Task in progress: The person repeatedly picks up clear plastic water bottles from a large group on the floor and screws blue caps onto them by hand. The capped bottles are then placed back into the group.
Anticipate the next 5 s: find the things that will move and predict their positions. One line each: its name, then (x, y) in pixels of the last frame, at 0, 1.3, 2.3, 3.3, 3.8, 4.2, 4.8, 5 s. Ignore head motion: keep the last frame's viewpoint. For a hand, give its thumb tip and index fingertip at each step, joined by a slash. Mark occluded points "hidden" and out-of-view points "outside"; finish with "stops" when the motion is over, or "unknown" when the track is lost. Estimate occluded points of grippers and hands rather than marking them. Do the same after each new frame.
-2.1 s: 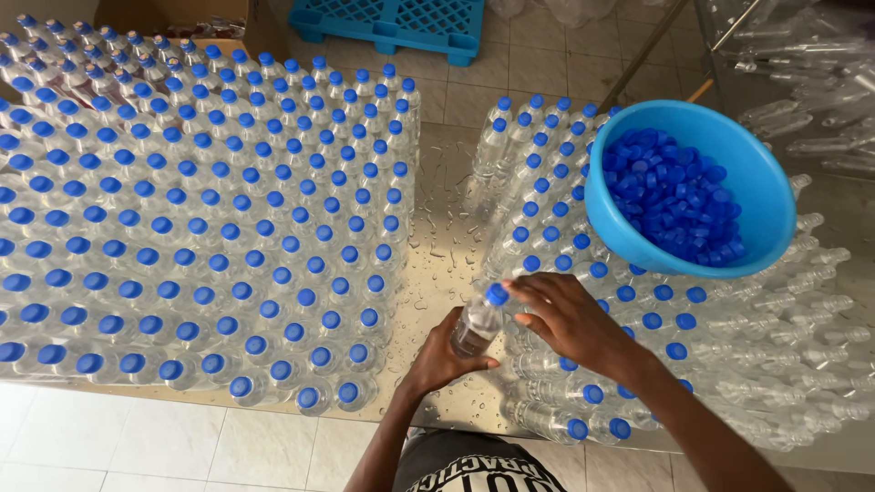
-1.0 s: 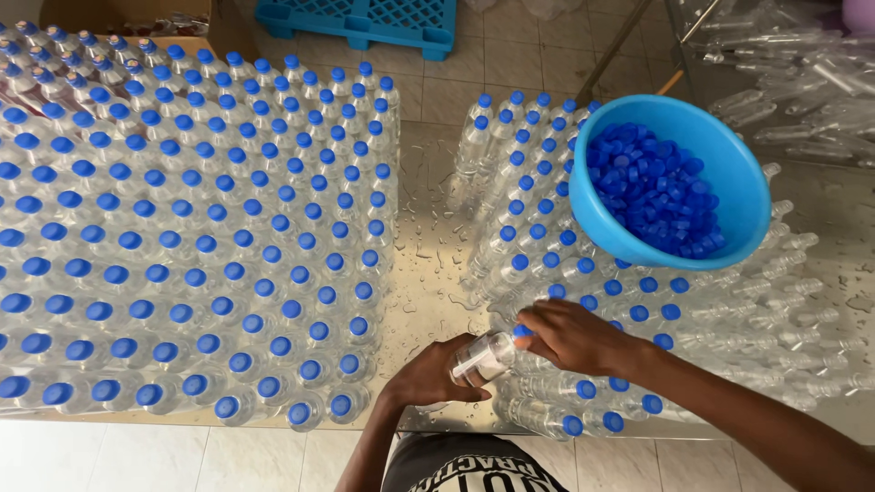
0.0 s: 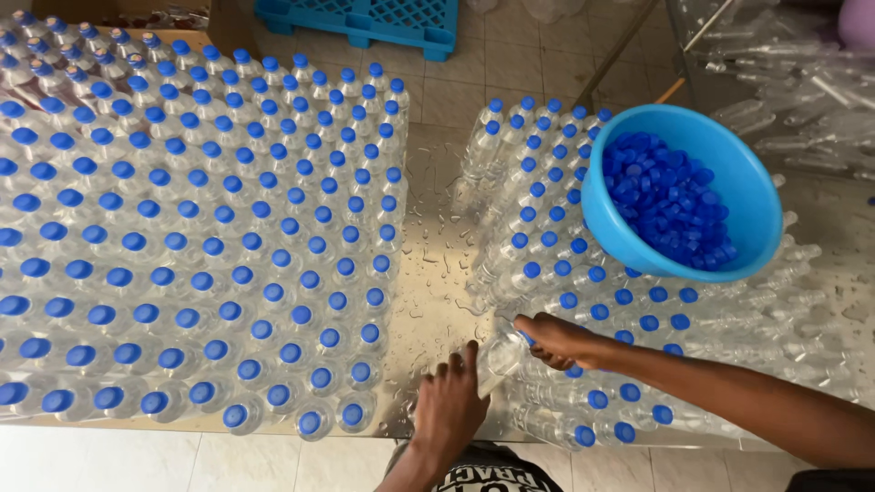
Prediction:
light blue basin of caps: (681, 193) (681, 193) (493, 175) (58, 204) stops
clear bottle with blue cap: (492, 366) (398, 165) stops
left hand: (486, 394)/(470, 351) (378, 383)/(377, 357) (388, 453)/(389, 411) (411, 444)/(416, 412) (531, 440)/(539, 425) (500, 460)/(514, 450) (577, 458)/(529, 408) (568, 441)/(537, 404)
right hand: (515, 325)/(544, 332) (515, 224)/(537, 185) (527, 264)/(507, 231) (390, 298)/(359, 252) (709, 486)/(693, 468) outside outside outside

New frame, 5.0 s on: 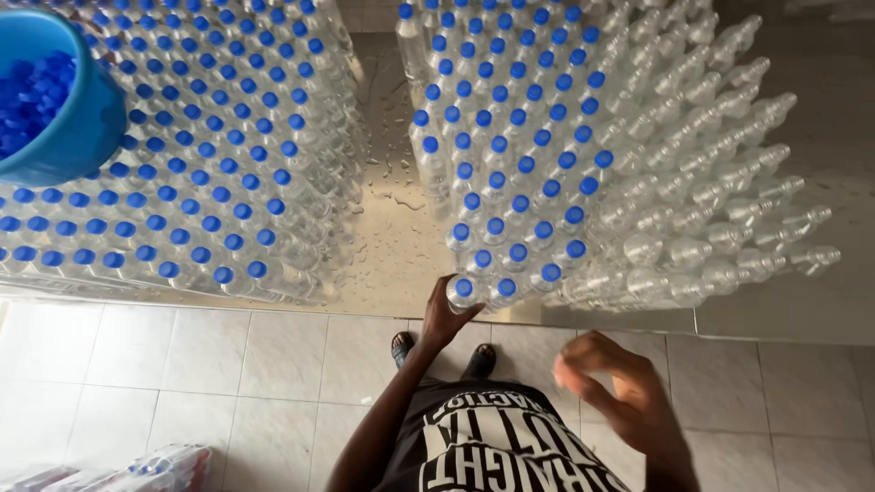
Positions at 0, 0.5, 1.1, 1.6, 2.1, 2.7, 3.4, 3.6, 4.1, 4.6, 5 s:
clear bottle with blue cap: (461, 292) (396, 324) (326, 315) (343, 292) (373, 193) (326, 115) (327, 34) stops
clear bottle with blue cap: hidden hidden (408, 44) (408, 44) (408, 44) (408, 44) (408, 44) (407, 46) (406, 51) (341, 131) (378, 207)
left hand: (483, 306)/(459, 275) (415, 346)/(414, 299) (327, 344)/(367, 300) (343, 319)/(385, 312) (392, 225)/(359, 171) (372, 152)/(320, 113) unknown
right hand: (562, 376)/(557, 379) (434, 339)/(421, 304) (374, 297)/(398, 298) (379, 281)/(399, 264) (394, 158)/(413, 169) (336, 99)/(345, 108) (318, 28)/(344, 34) (345, 10)/(361, 8) (415, 28)/(418, 16) (354, 115)/(351, 101) (394, 134)/(395, 120)

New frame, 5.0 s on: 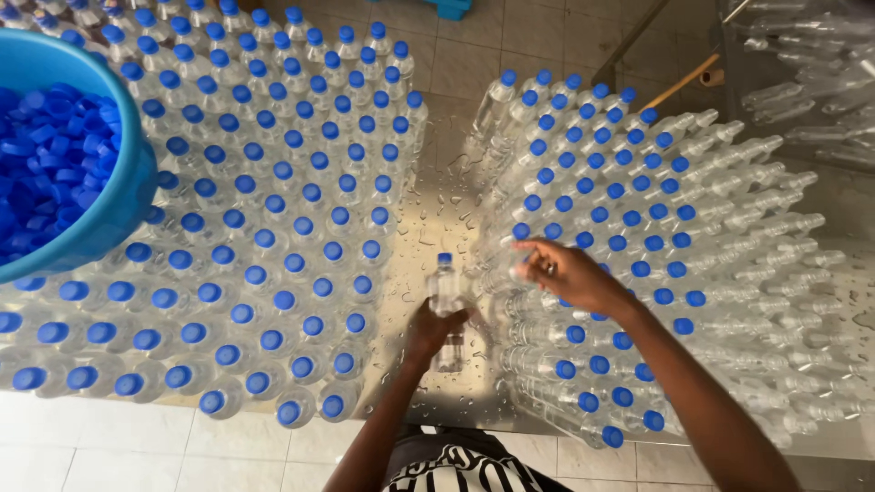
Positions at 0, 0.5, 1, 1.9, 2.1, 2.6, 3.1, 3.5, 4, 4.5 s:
clear bottle with blue cap: (447, 312) (445, 312) (461, 318) (441, 351) (448, 354) (460, 399) (461, 445) (472, 341) (459, 171) (414, 84)
left hand: (479, 314)/(445, 300) (468, 312)/(453, 305) (489, 348)/(463, 300) (475, 355)/(434, 325) (486, 369)/(457, 333) (470, 438)/(482, 377) (438, 462)/(486, 452) (459, 373)/(456, 325) (469, 342)/(430, 278) (467, 374)/(438, 331)
right hand: (522, 272)/(512, 248) (524, 375)/(510, 354) (516, 367)/(504, 338) (512, 343)/(508, 330) (503, 318)/(493, 299) (500, 362)/(532, 383) (513, 455)/(519, 413) (494, 300)/(511, 319) (456, 140)/(457, 143) (405, 74)/(416, 81)

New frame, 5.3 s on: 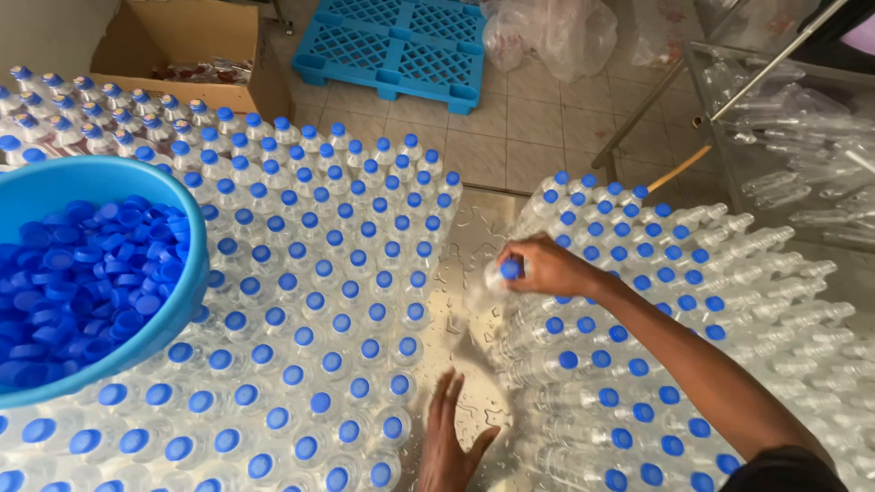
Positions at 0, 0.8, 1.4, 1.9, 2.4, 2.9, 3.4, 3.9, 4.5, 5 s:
clear bottle with blue cap: (489, 287) (470, 397) (525, 449) outside outside (504, 424) (497, 237) (457, 169) stops
clear bottle with blue cap: hidden hidden hidden hidden hidden hidden hidden hidden (531, 334) (506, 367)
left hand: (501, 428)/(459, 375) (508, 405)/(478, 397) outside/(533, 444) outside/(543, 491) outside (501, 472)/(479, 409) outside/(435, 413) (410, 491)/(414, 467) (483, 475)/(474, 433) (524, 432)/(485, 385)
right hand: (504, 287)/(504, 269) (615, 397)/(601, 375) (568, 420)/(573, 407) (588, 474)/(574, 443) outside/(579, 481) (524, 378)/(557, 394) (493, 211)/(499, 210) (448, 160)/(450, 162) (548, 334)/(544, 313) (517, 364)/(519, 351)

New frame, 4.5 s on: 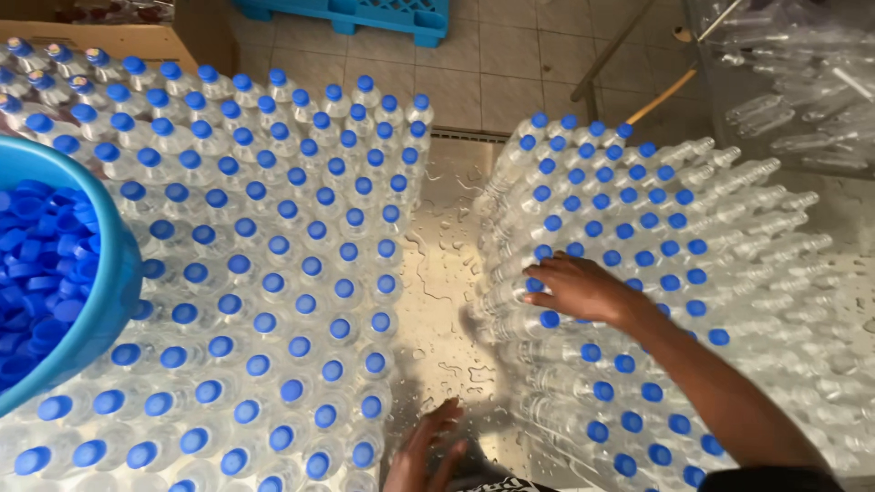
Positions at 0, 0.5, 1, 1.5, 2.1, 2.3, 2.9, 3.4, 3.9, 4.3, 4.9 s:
clear bottle with blue cap: (509, 294) (485, 329) (511, 467) outside outside outside outside outside stops
clear bottle with blue cap: hidden hidden hidden hidden hidden hidden hidden (526, 356) (526, 356) (534, 422) outside
left hand: (465, 444)/(454, 402) (505, 394)/(464, 350) (528, 478)/(501, 421) outside outside outside outside/(436, 489) outside/(410, 477) (476, 485)/(485, 466) (548, 460)/(491, 395) outside/(543, 457)
right hand: (525, 294)/(521, 271) (496, 325)/(497, 312) (554, 478)/(539, 444) outside outside outside outside outside/(390, 470) (546, 338)/(540, 307) (547, 422)/(541, 404) (576, 462)/(602, 484)

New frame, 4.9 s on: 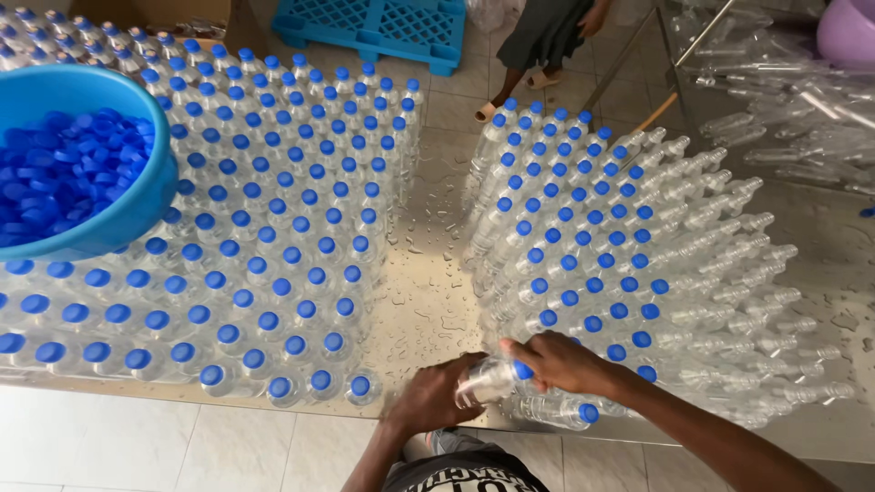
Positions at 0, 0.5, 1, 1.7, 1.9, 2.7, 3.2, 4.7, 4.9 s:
clear bottle with blue cap: (487, 381) (469, 417) (457, 445) (418, 381) (392, 365) (366, 353) stops
clear bottle with blue cap: hidden hidden hidden hidden hidden (510, 302) (475, 333) (471, 420) (472, 422)
left hand: (482, 409)/(484, 355) (478, 457)/(490, 409) (459, 481)/(486, 451) (457, 414)/(405, 355) (415, 438)/(390, 404) (383, 415)/(387, 403) (471, 401)/(441, 348) (483, 437)/(481, 386) (475, 438)/(474, 384)
right hand: (507, 349)/(531, 376) (505, 366)/(545, 394) (513, 392)/(541, 411) (424, 371)/(425, 354) (387, 362)/(394, 343) (541, 294)/(546, 279) (485, 336)/(486, 317) (519, 393)/(548, 411) (516, 384)/(533, 405)

